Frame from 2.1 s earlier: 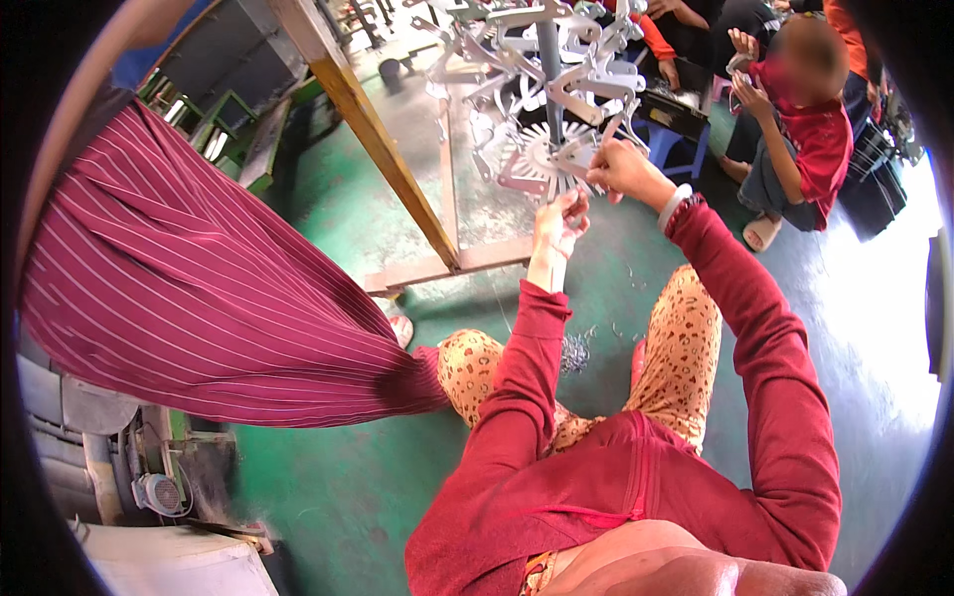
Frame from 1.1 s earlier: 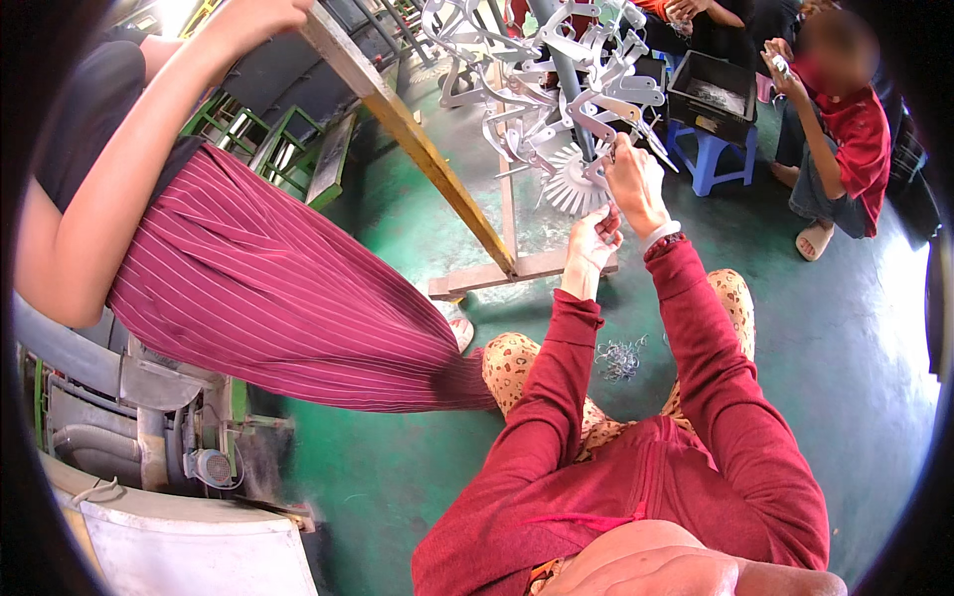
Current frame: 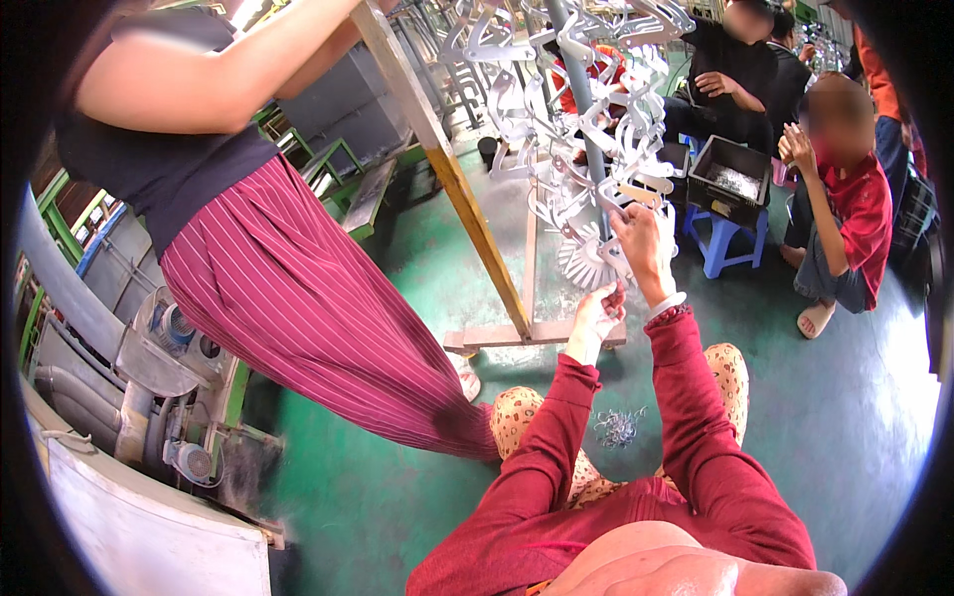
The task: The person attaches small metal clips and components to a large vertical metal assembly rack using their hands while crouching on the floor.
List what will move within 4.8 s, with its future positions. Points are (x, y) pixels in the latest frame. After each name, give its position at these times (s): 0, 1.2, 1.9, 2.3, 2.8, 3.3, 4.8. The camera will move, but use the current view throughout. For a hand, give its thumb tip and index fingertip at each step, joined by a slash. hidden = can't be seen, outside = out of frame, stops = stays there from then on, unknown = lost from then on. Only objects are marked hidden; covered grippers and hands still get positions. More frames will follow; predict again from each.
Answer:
chain of linked silver metal brackets: hidden hidden (476, 74) (483, 64) (488, 72) (490, 78) (581, 248)
left hand: (611, 285)/(616, 284) (573, 119)/(569, 109) outside outside outside outside (533, 90)/(533, 88)
right hand: (614, 214)/(626, 225) (743, 182)/(737, 183) (758, 177)/(754, 182) (773, 187)/(768, 190) (783, 199)/(777, 205) (790, 212)/(785, 219) (576, 136)/(575, 133)

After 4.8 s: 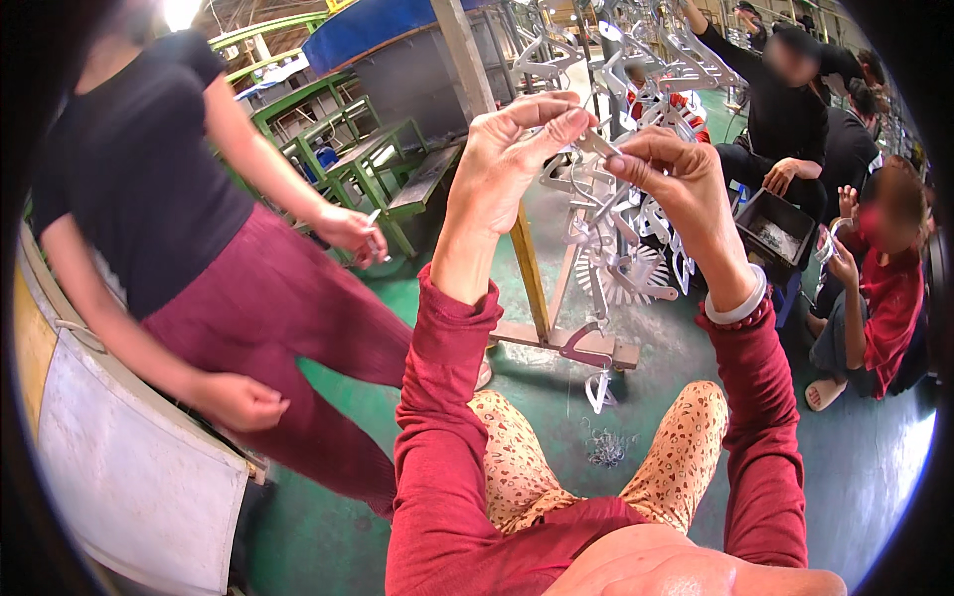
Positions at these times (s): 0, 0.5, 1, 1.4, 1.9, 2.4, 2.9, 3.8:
chain of linked silver metal brackets: (596, 261) (593, 292) (598, 295) (594, 288) (582, 226) (588, 220) (599, 198) (572, 124)
left hand: (580, 121)/(583, 118) (564, 177)/(554, 168) (579, 175)/(582, 170) (581, 158)/(588, 157) (579, 89)/(585, 83) (584, 61)/(589, 55) (589, 20)/(587, 16) outside
right hand: (611, 166)/(612, 163) (609, 215)/(611, 204) (616, 212)/(617, 207) (620, 202)/(611, 198) (574, 57)/(571, 48) (571, 21)/outside outside (802, 31)/(778, 9)

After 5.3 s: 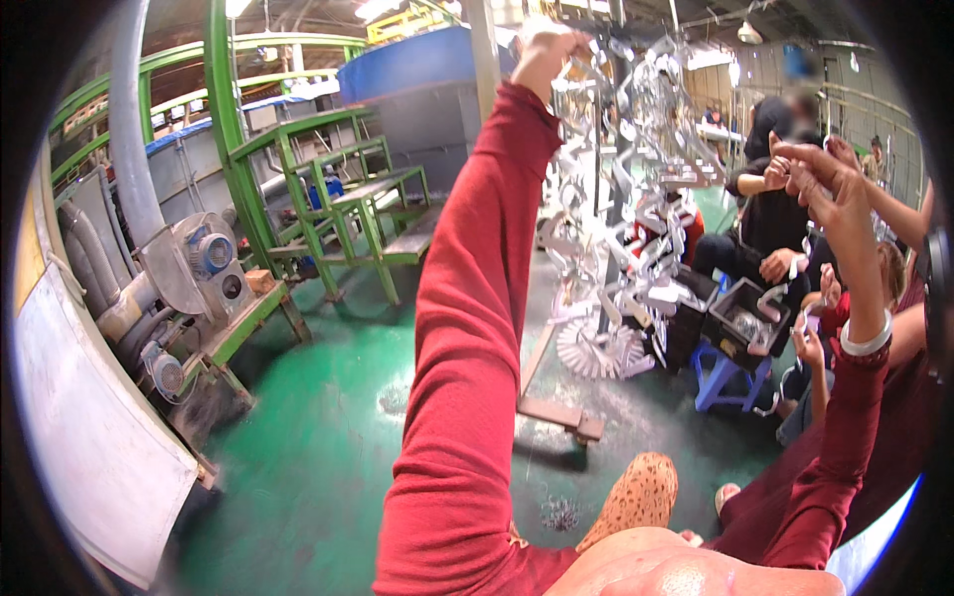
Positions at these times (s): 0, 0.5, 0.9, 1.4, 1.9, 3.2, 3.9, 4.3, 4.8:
chain of linked silver metal brackets: (574, 216) (590, 266) (590, 266) (569, 222) (572, 218) (581, 277) (577, 296) (585, 291) (565, 300)
V-shaped silver metal bracket: hidden hidden hidden hidden hidden (571, 309) (576, 368) (577, 363) (587, 358)
left hand: (569, 55)/(563, 57) (551, 215)/(551, 205) (603, 299)/(564, 266) (611, 250)/(572, 237) (597, 253)/(572, 238) (573, 234)/(568, 224) (573, 233)/(570, 223) (584, 232)/(582, 225) (566, 234)/(567, 221)
right hand: (795, 170)/(780, 152) (758, 336)/(757, 309) (681, 405)/(680, 389) (693, 399)/(693, 384) (693, 394)/(691, 379) (597, 355)/(600, 334) (596, 388)/(605, 388) (585, 376)/(602, 384) (587, 368)/(598, 373)

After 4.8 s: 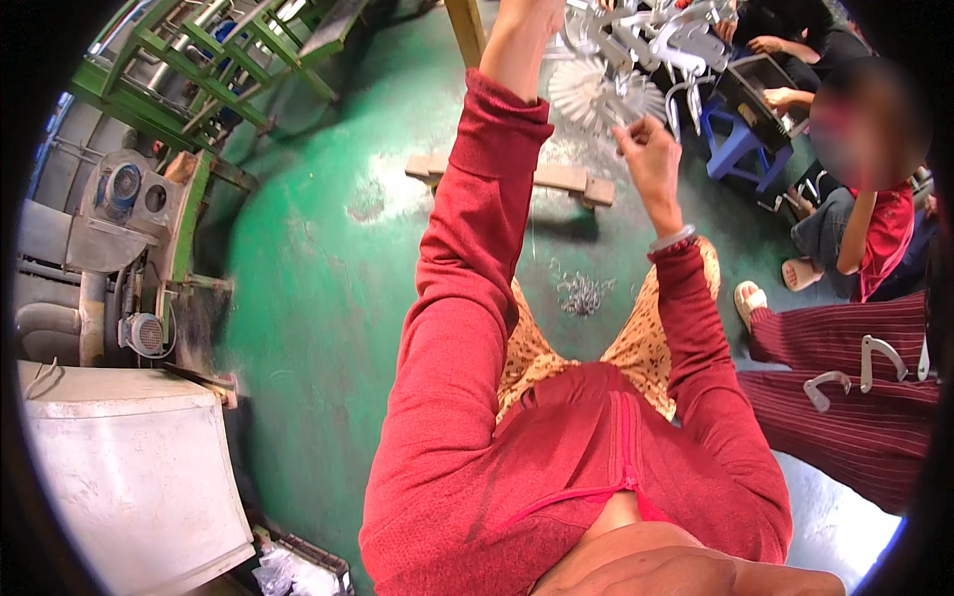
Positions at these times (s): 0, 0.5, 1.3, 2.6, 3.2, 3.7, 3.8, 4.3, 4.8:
V-shaped silver metal bracket: (614, 116) hidden hidden (617, 113) (609, 120) (612, 132) (618, 125) (592, 112) (623, 111)
small wire hook: hidden hidden hidden (623, 144) (627, 154) (631, 170) (604, 167) (604, 132) (630, 141)
left hand: outside (484, 71)/(489, 57) (545, 270)/(548, 266) (614, 147)/(623, 147) (618, 155)/(628, 160) (619, 164)/(626, 173) (592, 164)/(602, 169) (592, 128)/(604, 135) (617, 138)/(625, 143)
right hand: (615, 130)/(630, 137) (639, 120)/(646, 128) (618, 115)/(628, 124) (634, 140)/(636, 145) (633, 144)/(632, 149) (630, 152)/(641, 163) (634, 147)/(645, 157) (615, 135)/(626, 142) (641, 138)/(651, 144)

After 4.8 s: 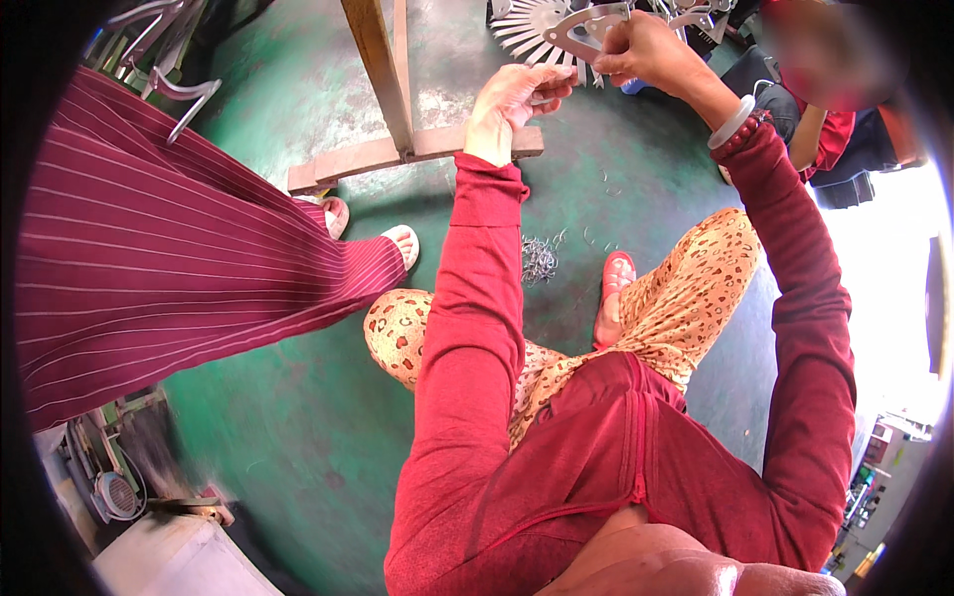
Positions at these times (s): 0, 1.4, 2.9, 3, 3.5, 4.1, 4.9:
V-shaped silver metal bracket: (574, 33) (607, 43) (604, 54) (609, 58) (604, 70) (597, 70) (616, 61)
small wire hook: (577, 70) (617, 84) (585, 83) (579, 81) (620, 112) (611, 111) hidden
left hand: (562, 69)/(568, 73) (601, 78)/(606, 82) (584, 78)/(586, 81) (576, 76)/(577, 78) (606, 115)/(611, 117) (610, 115)/(605, 111) (566, 236)/(564, 232)
right hand: (608, 63)/(617, 68) (628, 75)/(640, 77) (632, 88)/(634, 93) (638, 91)/(636, 93) (641, 103)/(633, 102) (635, 104)/(630, 93) (670, 114)/(661, 108)

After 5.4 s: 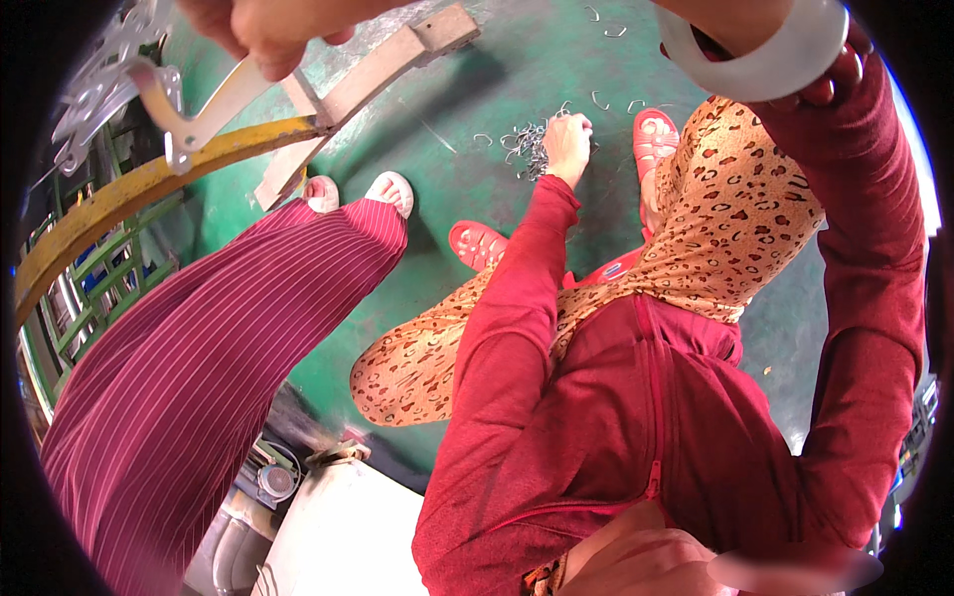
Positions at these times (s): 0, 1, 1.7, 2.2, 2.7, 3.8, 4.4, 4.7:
V-shaped silver metal bracket: (194, 119) (213, 118) (284, 18) (250, 57) (280, 44) outside (219, 15) outside
small wire hook: hidden hidden (539, 43) (331, 59) (411, 34) outside outside outside
left hand: (592, 132)/(587, 127) (608, 60)/(606, 52) (543, 50)/(542, 48) (330, 76)/(337, 53) (414, 51)/(420, 37) (396, 28)/(424, 5) (298, 8)/outside outside
right hand: (651, 28)/(638, 12) (269, 36)/(272, 23) outside (320, 29)/(321, 22) (359, 23)/(374, 8) outside outside outside

